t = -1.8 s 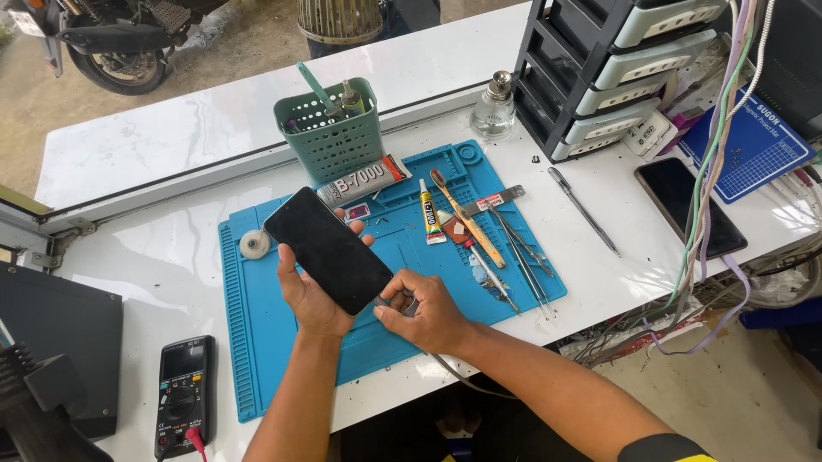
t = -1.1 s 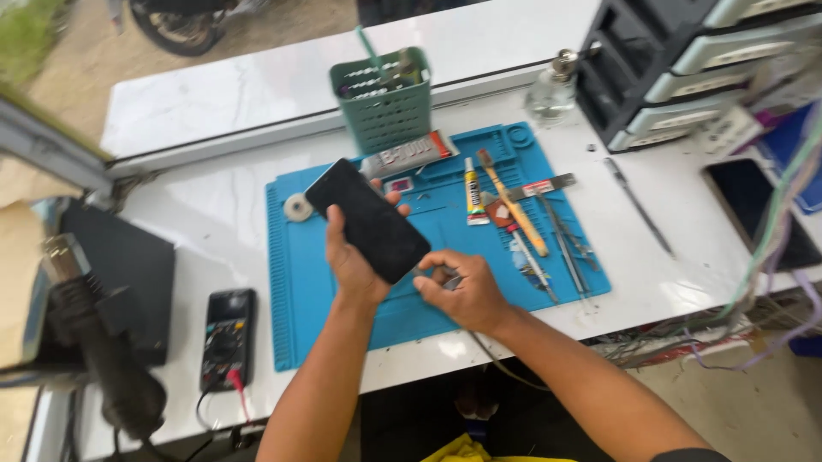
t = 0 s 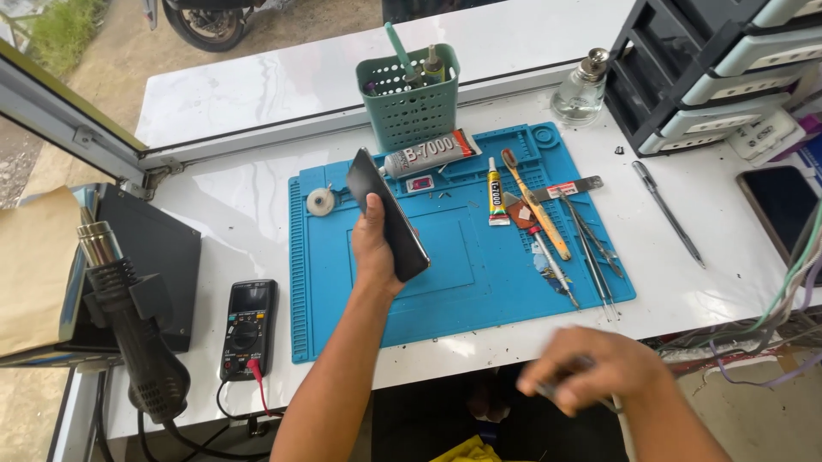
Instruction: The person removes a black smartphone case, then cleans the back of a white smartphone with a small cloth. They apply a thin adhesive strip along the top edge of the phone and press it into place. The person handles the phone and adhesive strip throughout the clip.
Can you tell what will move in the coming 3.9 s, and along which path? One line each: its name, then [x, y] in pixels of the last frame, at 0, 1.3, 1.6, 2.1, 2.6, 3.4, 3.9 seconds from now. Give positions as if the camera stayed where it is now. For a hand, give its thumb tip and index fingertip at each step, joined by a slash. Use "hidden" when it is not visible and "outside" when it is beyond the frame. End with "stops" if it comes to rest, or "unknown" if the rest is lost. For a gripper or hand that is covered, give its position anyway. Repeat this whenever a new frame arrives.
white smartphone with black screen: [389, 216] [410, 244] [427, 247] [425, 245] [416, 246] [440, 255] [439, 256]
left hand: [369, 198]/[393, 215] [409, 244]/[422, 191] [429, 253]/[438, 193] [425, 250]/[445, 199] [427, 252]/[429, 206] [462, 259]/[457, 204] [459, 264]/[456, 209]
right hand: [566, 397]/[526, 392] [493, 343]/[476, 331] [485, 283]/[473, 257] [471, 195]/[457, 166] [503, 185]/[497, 152] [462, 238]/[454, 175] [458, 241]/[450, 176]

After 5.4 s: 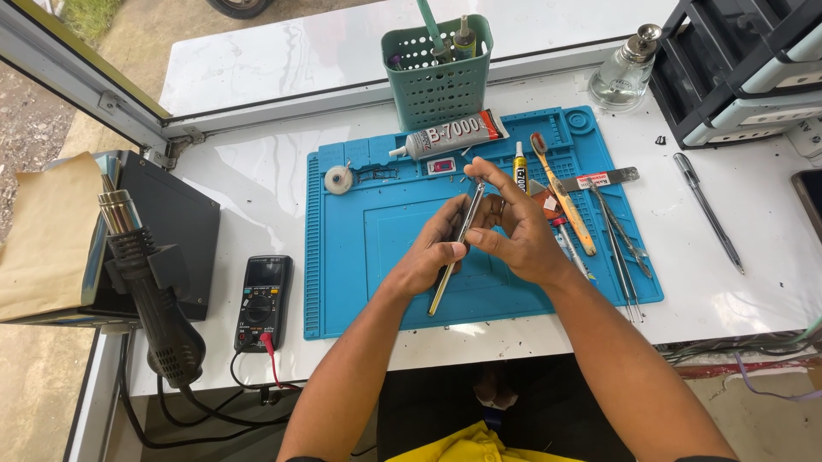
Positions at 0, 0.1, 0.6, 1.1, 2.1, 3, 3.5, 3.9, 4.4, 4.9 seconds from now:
white smartphone with black screen: [456, 248] [456, 248] [419, 223] [427, 229] [431, 233] [431, 230] stops
left hand: [464, 253]/[475, 198] [463, 253]/[476, 199] [406, 216]/[448, 173] [414, 224]/[449, 170] [434, 195]/[433, 196] [429, 188]/[435, 198] [424, 193]/[425, 190] [425, 194]/[428, 189] [429, 188]/[438, 196] [429, 185]/[436, 197]
right hand: [468, 234]/[475, 162] [467, 235]/[476, 162] [578, 173]/[610, 134] [454, 282]/[462, 236] [527, 283]/[524, 264] [487, 294]/[482, 261] [637, 241]/[635, 232] [625, 241]/[622, 239] [599, 235]/[596, 228] [577, 215]/[577, 223]

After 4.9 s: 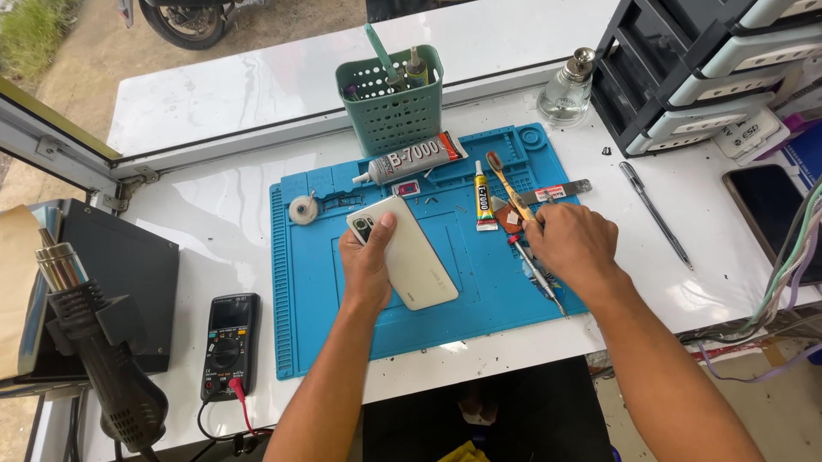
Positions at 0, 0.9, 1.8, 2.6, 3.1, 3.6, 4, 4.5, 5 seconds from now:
orange toothbrush: [516, 201] [543, 168] stops
small red-capped screwdriver: [536, 273] [536, 273] [529, 258] [527, 215] [487, 239] stops
thin flat metal pry tool: [536, 278] [536, 278] [536, 278] [536, 278] [536, 278] [528, 276] [529, 274] [510, 264] [484, 250]
left hand: [392, 211]/[401, 221] [395, 212]/[403, 217] [394, 212]/[404, 218] [397, 215]/[405, 220] [390, 223]/[395, 216] [391, 224]/[397, 216] [395, 217]/[403, 220] [397, 218]/[403, 222] [411, 231]/[406, 228]
right hand: [538, 226]/[539, 234] [575, 177]/[573, 170] [537, 267]/[542, 269] [536, 222]/[536, 211] [537, 283]/[546, 279] [534, 290]/[550, 302] [539, 284]/[545, 270] [544, 267]/[546, 261] [477, 235]/[465, 246]

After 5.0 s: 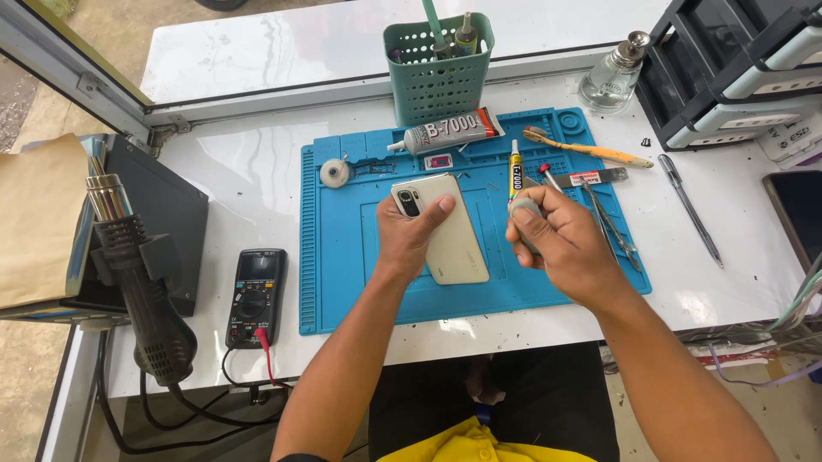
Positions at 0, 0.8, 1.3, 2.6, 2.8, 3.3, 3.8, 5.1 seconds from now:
thin flat metal pry tool: [525, 221] [520, 224] [521, 221] [522, 228] [523, 229] [525, 227] [525, 215] [633, 114]
right hand: [520, 206]/[505, 217] [516, 216]/[503, 201] [525, 227]/[514, 186] [534, 239]/[512, 190] [533, 240]/[511, 191] [528, 233]/[521, 194] [520, 215]/[514, 208] [628, 121]/[615, 106]

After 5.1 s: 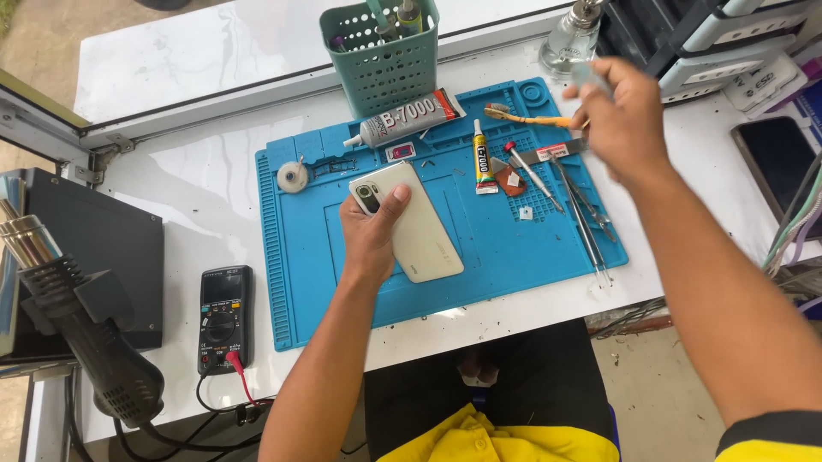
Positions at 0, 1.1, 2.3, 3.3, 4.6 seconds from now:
white smartphone with black screen: [407, 222] [405, 222] [406, 223] [407, 224] [395, 233]
thin flat metal pry tool: [590, 80] hidden hidden outside [439, 190]
right hand: [586, 88]/[571, 73] [613, 32]/outside [613, 34]/[590, 0] [633, 20]/outside [429, 199]/[429, 193]

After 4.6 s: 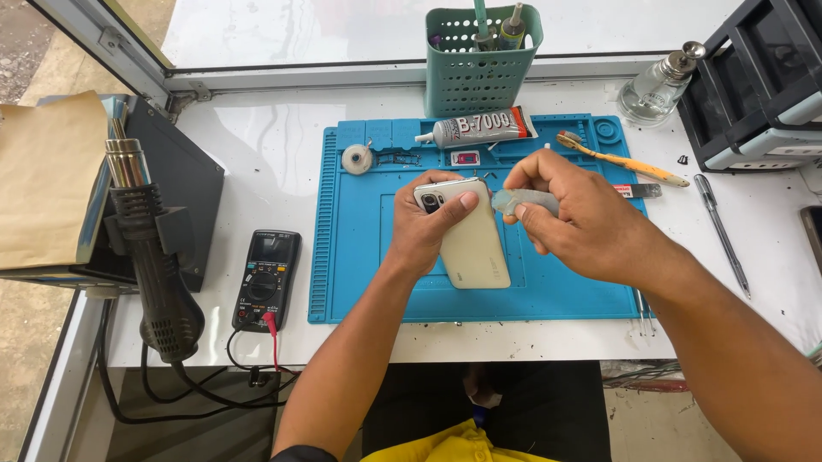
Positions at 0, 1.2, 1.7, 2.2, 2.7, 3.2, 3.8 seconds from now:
thin flat metal pry tool: [524, 203] [520, 196] [513, 199] [517, 203] [515, 204] [515, 204] [493, 207]
right hand: [514, 209]/[512, 203] [509, 185]/[498, 199] [502, 192]/[499, 199] [498, 191]/[499, 201] [498, 191]/[497, 205] [500, 191]/[499, 205] [483, 204]/[475, 208]

